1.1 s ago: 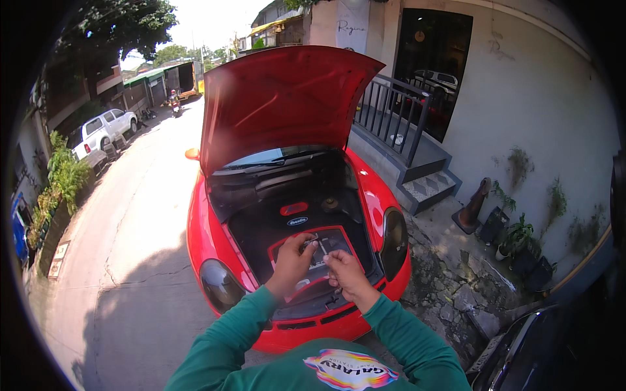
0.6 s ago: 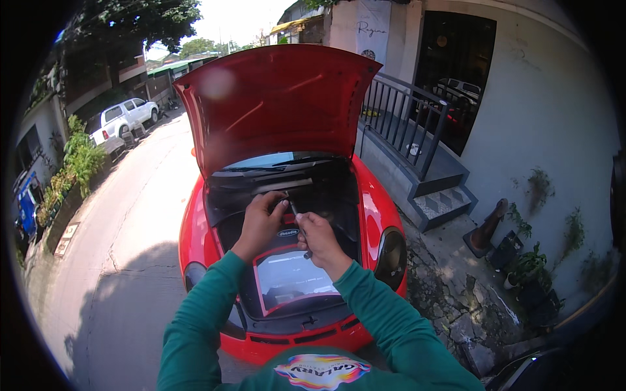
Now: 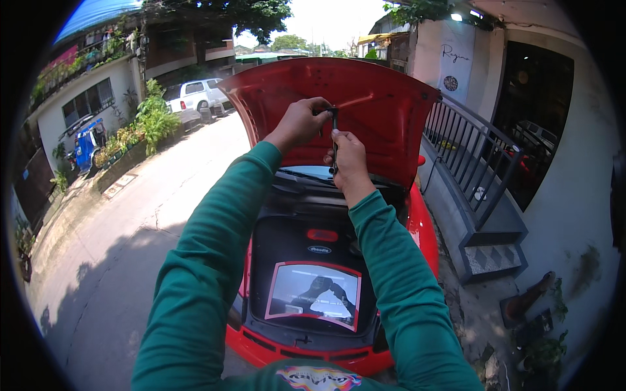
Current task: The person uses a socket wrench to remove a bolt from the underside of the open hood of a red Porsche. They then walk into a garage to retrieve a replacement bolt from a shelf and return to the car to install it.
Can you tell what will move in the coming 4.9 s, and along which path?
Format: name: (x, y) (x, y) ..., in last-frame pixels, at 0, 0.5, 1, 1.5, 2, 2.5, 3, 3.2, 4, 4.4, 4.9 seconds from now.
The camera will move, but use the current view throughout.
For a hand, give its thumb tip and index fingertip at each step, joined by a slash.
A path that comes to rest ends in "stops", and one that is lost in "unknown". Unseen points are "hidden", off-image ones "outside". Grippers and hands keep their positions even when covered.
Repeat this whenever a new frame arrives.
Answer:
L-shaped metal socket wrench: (335, 144) (326, 109) (321, 105) (318, 103) stops
black hood latch striker: (326, 109) (321, 82) (314, 78) stops
left hand: (329, 114)/(329, 110) (323, 84)/(318, 79) (316, 81)/(304, 75) (315, 81)/(300, 79) (308, 78)/(303, 76) (304, 82)/(299, 75) (303, 83)/(299, 76) (303, 80)/(300, 76) (303, 80)/(303, 85) (306, 81)/(308, 86) (306, 79)/(303, 86)
right hand: (336, 131)/(334, 137) (327, 95)/(324, 100) (321, 93)/(321, 98) (319, 93)/(317, 98) (321, 87)/(316, 92) (317, 85)/(318, 90) (316, 87)/(315, 95) (320, 85)/(317, 92) stops

